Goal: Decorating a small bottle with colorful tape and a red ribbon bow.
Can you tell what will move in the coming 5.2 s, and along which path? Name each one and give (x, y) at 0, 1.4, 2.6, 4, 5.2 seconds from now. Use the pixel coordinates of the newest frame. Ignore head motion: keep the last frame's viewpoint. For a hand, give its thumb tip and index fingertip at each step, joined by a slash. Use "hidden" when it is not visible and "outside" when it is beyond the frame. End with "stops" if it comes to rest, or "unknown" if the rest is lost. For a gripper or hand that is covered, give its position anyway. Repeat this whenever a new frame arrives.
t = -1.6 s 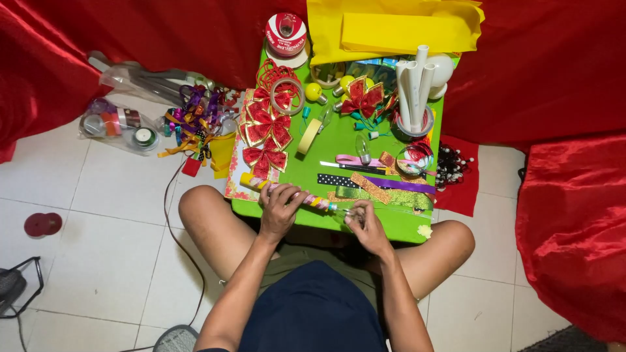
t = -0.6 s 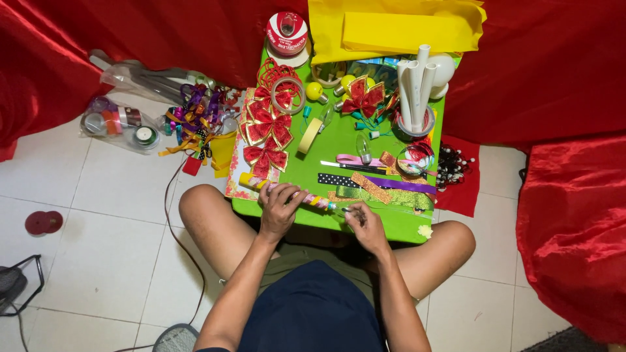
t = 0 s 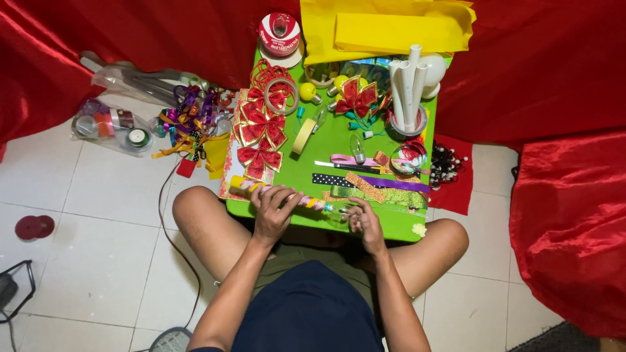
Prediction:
yellow and pink striped tube with clear bulb tip: (291, 198) (308, 267) (314, 253) (287, 224) (285, 156)
left hand: (292, 199)/(303, 195) (327, 243)/(329, 253) (329, 249)/(333, 249) (263, 196)/(285, 183) (290, 169)/(277, 154)
right hand: (363, 212)/(350, 199) (345, 242)/(350, 216) (345, 240)/(347, 220) (298, 273)/(294, 255) (349, 216)/(352, 211)

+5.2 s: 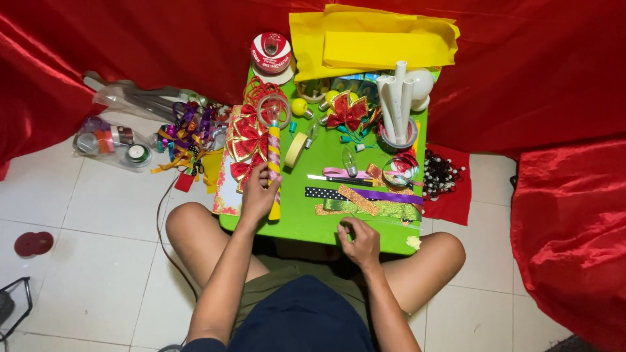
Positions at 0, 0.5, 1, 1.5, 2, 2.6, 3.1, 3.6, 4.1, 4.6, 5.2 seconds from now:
yellow and pink striped tube with clear bulb tip: (274, 167) (278, 169) (284, 182) (291, 184) (295, 190) (333, 183) (327, 185) (326, 186) (315, 190) (296, 225) (292, 222)
red bow with gold trim: (247, 172) (247, 172) (247, 172) (247, 172) (247, 172) (247, 172) (253, 174) (241, 182) (273, 240) (307, 270) (304, 252)
left hand: (279, 180)/(267, 165) (278, 182)/(268, 168) (285, 197)/(280, 182) (294, 205)/(286, 183) (305, 220)/(294, 195) (281, 194)/(283, 185) (255, 183)/(231, 169) (242, 196)/(214, 175) (268, 251)/(266, 232) (294, 278)/(307, 247) (297, 259)/(302, 222)
right hand: (340, 226)/(342, 221) (339, 227)/(342, 224) (335, 227)/(337, 224) (336, 224)/(339, 218) (301, 226)/(305, 202) (328, 221)/(329, 209) (325, 221)/(327, 205) (324, 221)/(326, 205) (314, 227)/(324, 197) (302, 275)/(310, 242) (322, 252)/(308, 235)

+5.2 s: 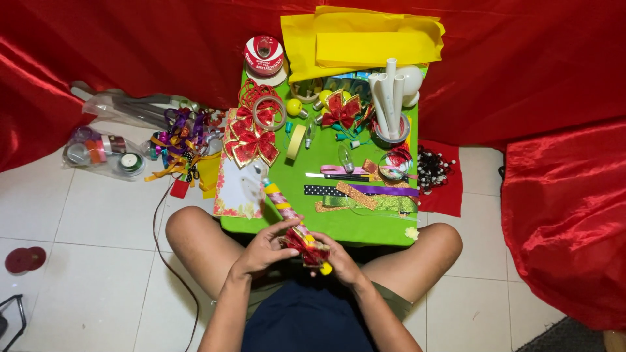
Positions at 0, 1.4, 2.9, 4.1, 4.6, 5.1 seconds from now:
yellow and pink striped tube with clear bulb tip: (292, 220) (271, 216) (310, 229) (308, 232) (315, 236) (316, 238)
red bow with gold trim: (306, 249) (338, 234) (349, 232) (326, 243) (329, 258) (332, 256)
left hand: (300, 256)/(302, 219) (284, 240)/(276, 238) (320, 249)/(313, 223) (322, 242)/(313, 227) (328, 252)/(321, 235) (305, 240)/(319, 231)
right hand: (323, 249)/(309, 234) (342, 248)/(346, 245) (363, 232)/(331, 213) (328, 244)/(325, 223) (336, 257)/(331, 246) (340, 257)/(336, 247)

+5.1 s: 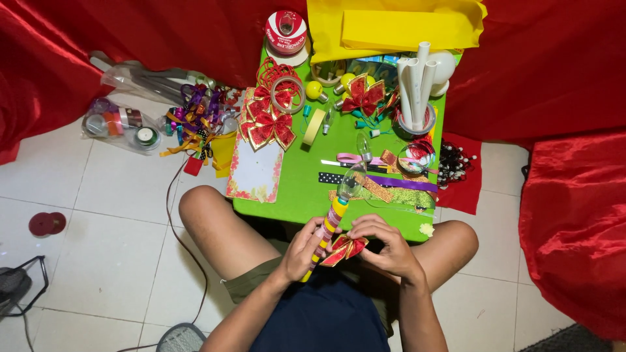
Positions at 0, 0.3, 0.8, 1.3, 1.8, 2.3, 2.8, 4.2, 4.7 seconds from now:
yellow and pink striped tube with clear bulb tip: (330, 228) (332, 225) (329, 227) (330, 247) (334, 254) stops
red bow with gold trim: (345, 248) (342, 257) (342, 268) (346, 267) (345, 274) (346, 279) (347, 281) (345, 276) (345, 276)
left hand: (319, 230)/(333, 221) (320, 233)/(332, 223) (319, 235)/(331, 224) (327, 261)/(335, 241) (330, 267)/(337, 248) stops
right hand: (354, 250)/(350, 239) (354, 261)/(351, 253) (351, 271)/(349, 263) (366, 275)/(357, 262) (367, 277)/(357, 265) (366, 279)/(357, 266) (359, 287)/(353, 274) (365, 279)/(351, 266) (365, 280)/(353, 266)

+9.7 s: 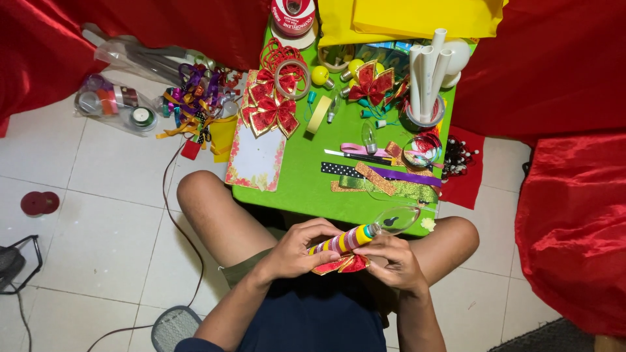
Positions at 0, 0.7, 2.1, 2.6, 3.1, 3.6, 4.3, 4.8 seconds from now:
yellow and pink striped tube with clear bulb tip: (345, 242) (343, 242) (339, 250) (340, 246) (340, 242) (337, 241) (313, 188) (313, 189)
red bow with gold trim: (346, 263) (343, 262) (330, 263) (334, 264) (337, 264) (339, 263) (355, 195) (361, 189)
left hand: (336, 258)/(342, 238) (335, 257)/(342, 237) (322, 254)/(338, 238) (324, 254)/(340, 237) (327, 251)/(340, 234) (331, 251)/(339, 233) (314, 179)/(317, 173) (315, 185)/(316, 175)
right hand: (365, 264)/(358, 251) (368, 263)/(360, 251) (354, 271)/(352, 254) (356, 266)/(355, 253) (356, 268)/(352, 257) (360, 266)/(354, 253) (361, 200)/(368, 187) (368, 196)/(375, 183)

